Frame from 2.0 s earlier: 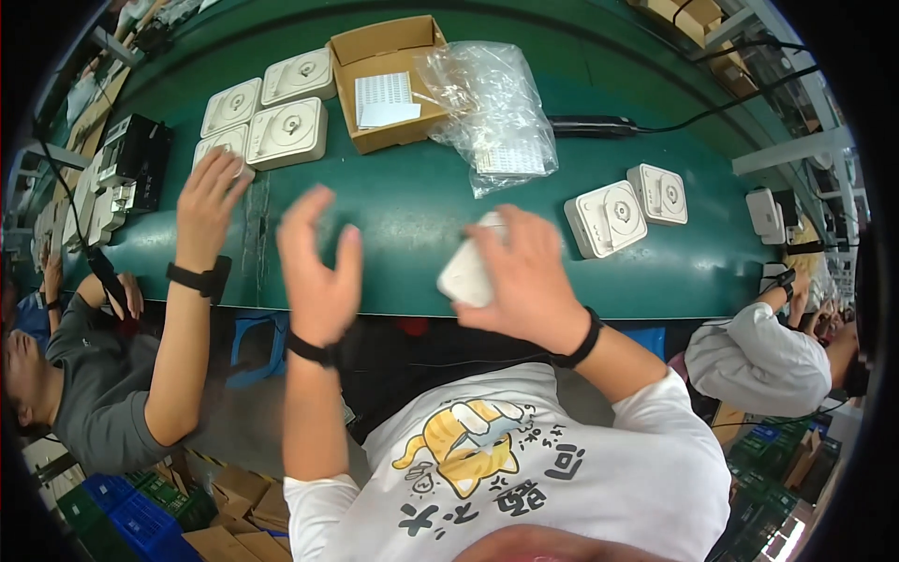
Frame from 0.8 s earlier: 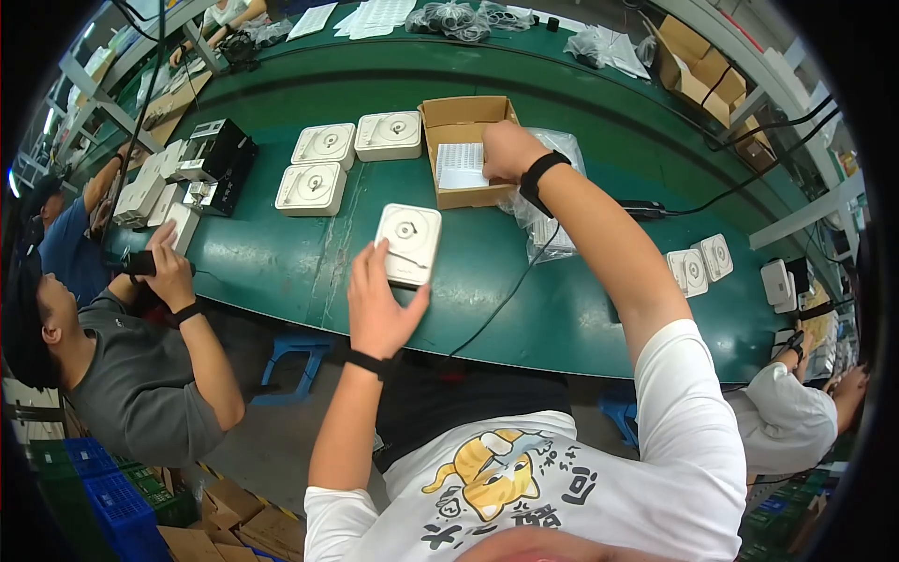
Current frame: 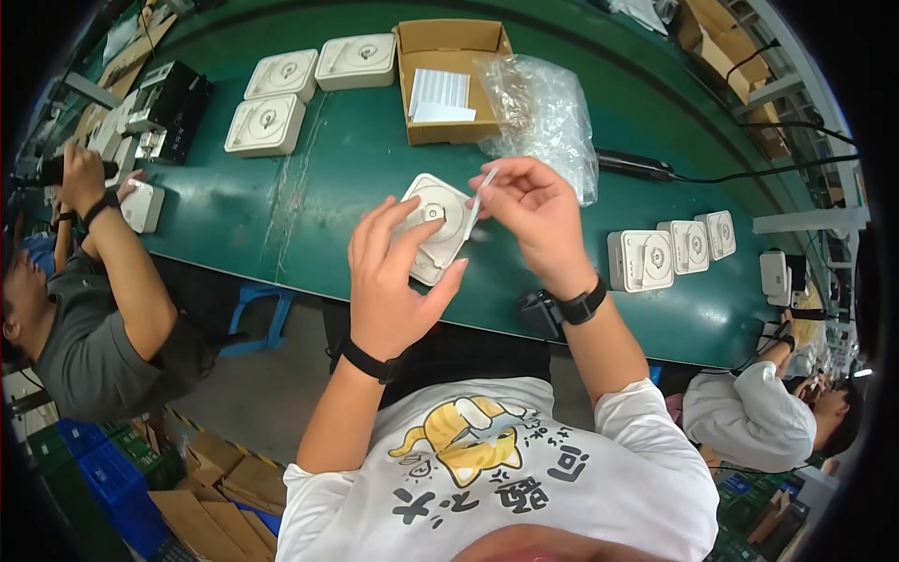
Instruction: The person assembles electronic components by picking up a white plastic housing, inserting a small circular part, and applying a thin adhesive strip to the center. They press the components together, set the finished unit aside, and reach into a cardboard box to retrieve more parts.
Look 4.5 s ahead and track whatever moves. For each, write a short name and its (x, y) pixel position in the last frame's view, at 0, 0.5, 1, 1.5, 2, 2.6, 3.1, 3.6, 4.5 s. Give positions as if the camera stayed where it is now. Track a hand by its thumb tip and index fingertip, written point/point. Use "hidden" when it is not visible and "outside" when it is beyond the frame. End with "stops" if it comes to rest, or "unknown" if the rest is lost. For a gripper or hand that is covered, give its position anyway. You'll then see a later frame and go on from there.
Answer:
thin white adhesive strip: (479, 197) (475, 199) (484, 209) (496, 212) (495, 203) (495, 199) (496, 203) (500, 202) (492, 209)
left hand: (453, 266)/(434, 221) (445, 245)/(438, 231) (444, 224)/(445, 215) (448, 220)/(446, 195) (454, 217)/(454, 189) (454, 220)/(451, 198) (454, 224)/(451, 214) (450, 226)/(447, 222) (452, 222)/(447, 223)
right hand: (487, 188)/(486, 160) (462, 234)/(458, 217) (465, 218)/(467, 208) (464, 220)/(473, 207) (462, 217)/(473, 198) (464, 217)/(473, 200) (466, 216)/(476, 203) (467, 218)/(482, 208) (458, 221)/(471, 216)

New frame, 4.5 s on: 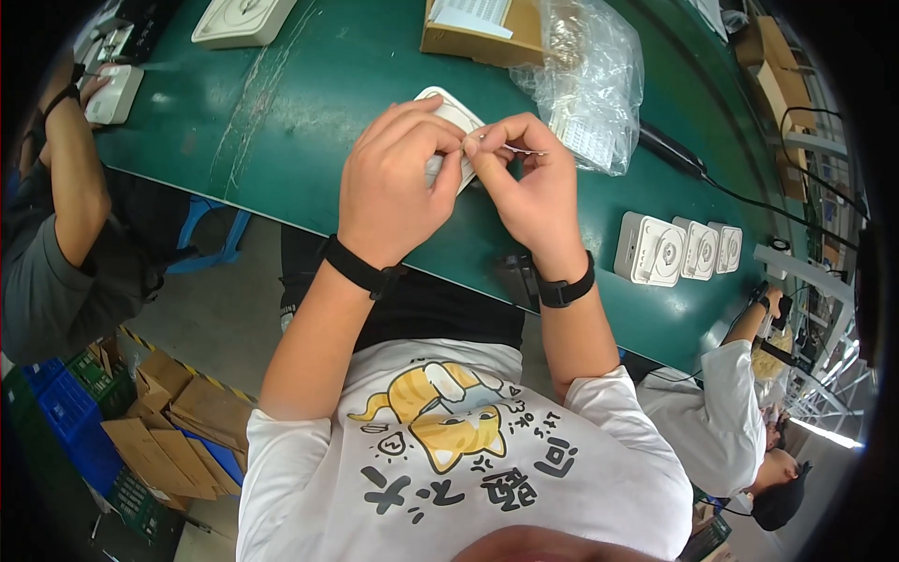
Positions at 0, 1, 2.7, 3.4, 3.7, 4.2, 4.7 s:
white square plastic housing: (440, 139) (435, 189) (436, 185) (450, 175) (452, 175) (444, 176) (426, 182)
thin white adhesive strip: (510, 148) (481, 160) (406, 153) hidden hidden hidden hidden
left hand: (456, 151)/(450, 151) (424, 158)/(439, 144) (430, 158)/(424, 145) (440, 234)/(439, 167) (440, 240)/(443, 157) (431, 235)/(439, 180) (427, 180)/(410, 150)
right hand: (464, 151)/(481, 150) (462, 178)/(462, 148) (471, 178)/(465, 140) (467, 193)/(452, 167) (462, 195)/(474, 182) (466, 184)/(473, 171) (455, 190)/(463, 179)

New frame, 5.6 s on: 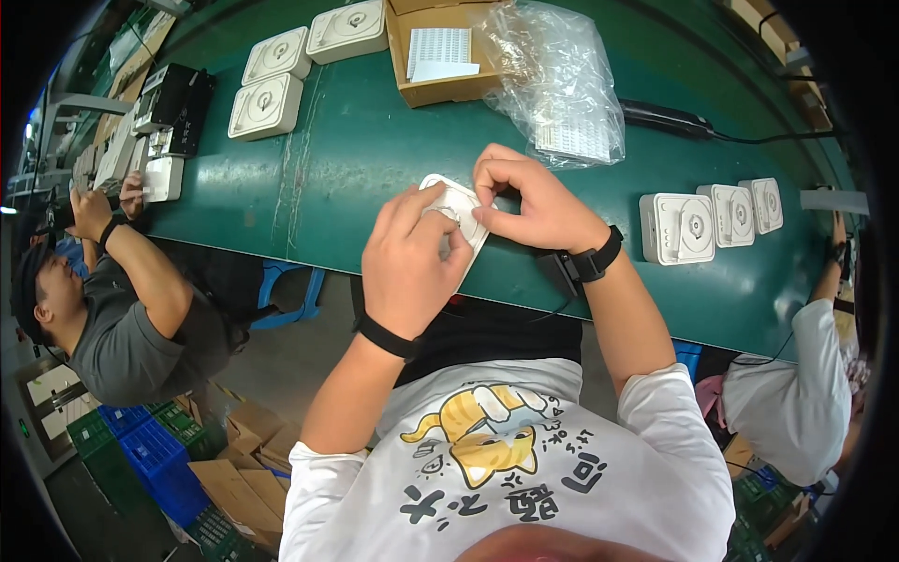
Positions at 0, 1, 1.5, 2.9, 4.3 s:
white square plastic housing: (449, 225) (507, 260) (640, 242) (660, 227) (660, 227)
white square plastic housing: (264, 107) (264, 107) (291, 139) hidden (392, 186)
left hand: (453, 235)/(448, 231) (446, 227)/(443, 190) (352, 182)/(324, 134) unknown
right hand: (477, 220)/(493, 208) (501, 300)/(489, 228) (624, 237)/(637, 204) (544, 36)/(551, 34) (476, 136)/(472, 126)

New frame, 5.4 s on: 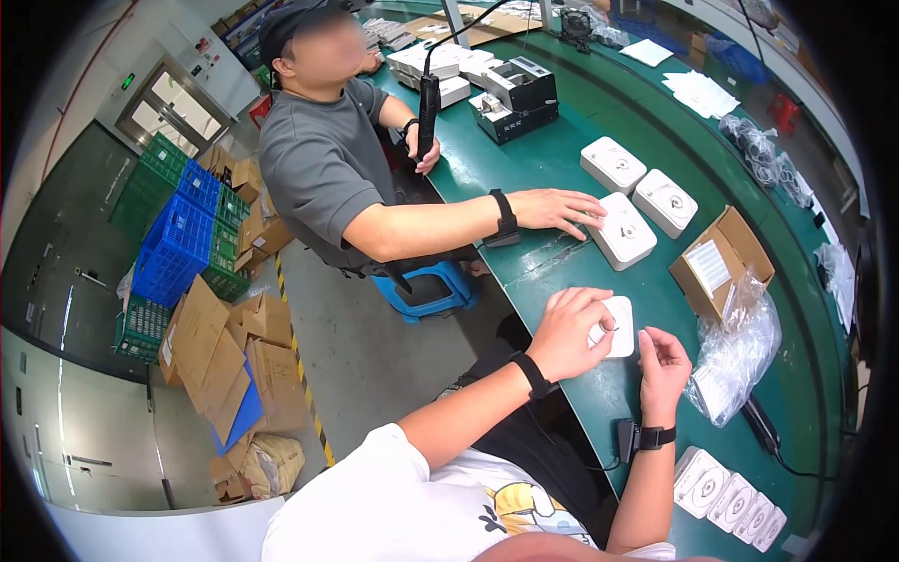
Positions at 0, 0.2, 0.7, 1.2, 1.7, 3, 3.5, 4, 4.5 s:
thin white adhesive strip: hidden hidden (652, 348) (655, 345) (652, 349) hidden (651, 345) (630, 343) (627, 342)
right hand: (642, 338)/(646, 332) (641, 338)/(646, 332) (640, 338)/(643, 328) (648, 334)/(649, 326) (646, 338)/(647, 331) (671, 340)/(667, 328) (642, 337)/(642, 332) (621, 344)/(625, 339) (622, 343)/(629, 338)

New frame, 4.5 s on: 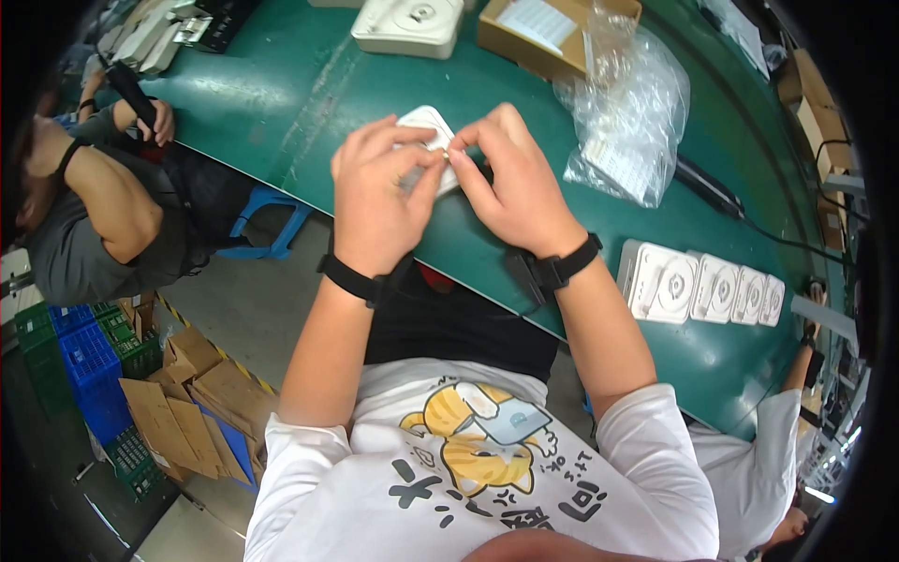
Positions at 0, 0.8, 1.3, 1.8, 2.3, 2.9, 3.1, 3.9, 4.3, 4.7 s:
white square plastic housing: (421, 152) (426, 160) (429, 159) (431, 160) (427, 159) (447, 165) (424, 179) (483, 190) stops
thin white adhesive strip: (465, 152) (466, 159) (466, 164) (468, 157) (462, 155) (499, 139) (472, 167) (521, 180) (539, 182) (517, 184)
left hand: (439, 165)/(437, 159) (441, 180)/(442, 170) (433, 173)/(429, 166) (439, 170)/(433, 160) (435, 166)/(429, 157) (453, 181)/(442, 153) (426, 205)/(409, 153) (469, 200)/(478, 160) (473, 200)/(480, 158) (497, 191)/(500, 165)
right hand: (458, 157)/(463, 146) (462, 175)/(468, 168) (459, 170)/(462, 164) (455, 164)/(457, 160) (451, 163)/(452, 157) (459, 157)/(464, 151) (457, 169)/(461, 159) (499, 185)/(505, 169) (510, 182)/(520, 169) (504, 187)/(523, 160)

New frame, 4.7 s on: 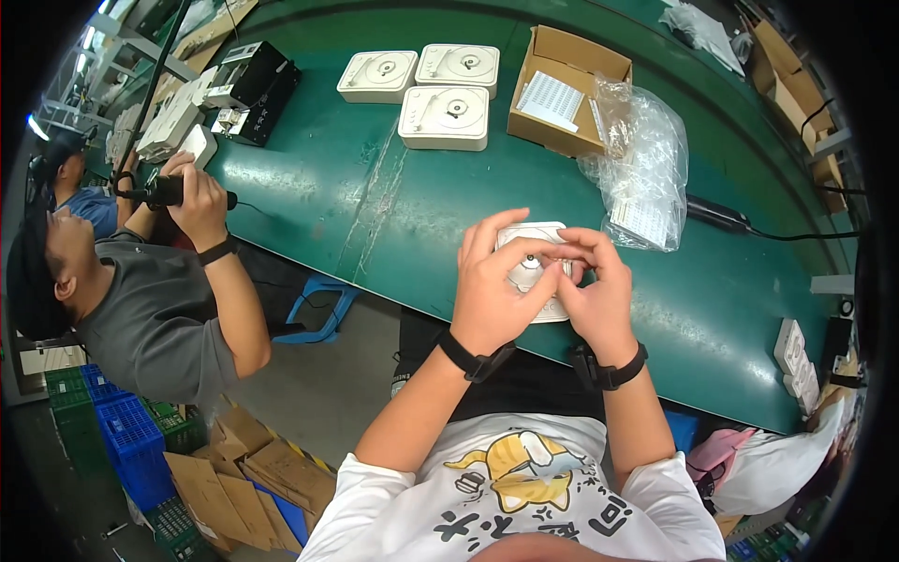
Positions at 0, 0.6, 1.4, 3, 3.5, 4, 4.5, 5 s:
white square plastic housing: (535, 271) (538, 276) (532, 274) (525, 271) (551, 276) (543, 272) (510, 265) (517, 271)
thin white adhesive strip: (559, 259) (535, 220) hidden hidden hidden hidden hidden hidden
left hand: (544, 268)/(543, 245) (539, 246)/(533, 238) (522, 293)/(516, 274) (525, 266)/(515, 237) (560, 276)/(552, 252) (550, 294)/(539, 267) (504, 285)/(506, 278) (510, 288)/(513, 283)
right hand: (548, 262)/(560, 237) (551, 260)/(558, 236) (553, 273)/(529, 252) (541, 268)/(546, 259) (566, 271)/(571, 260) (558, 272)/(567, 255) (540, 269)/(549, 260) (547, 273)/(553, 264)

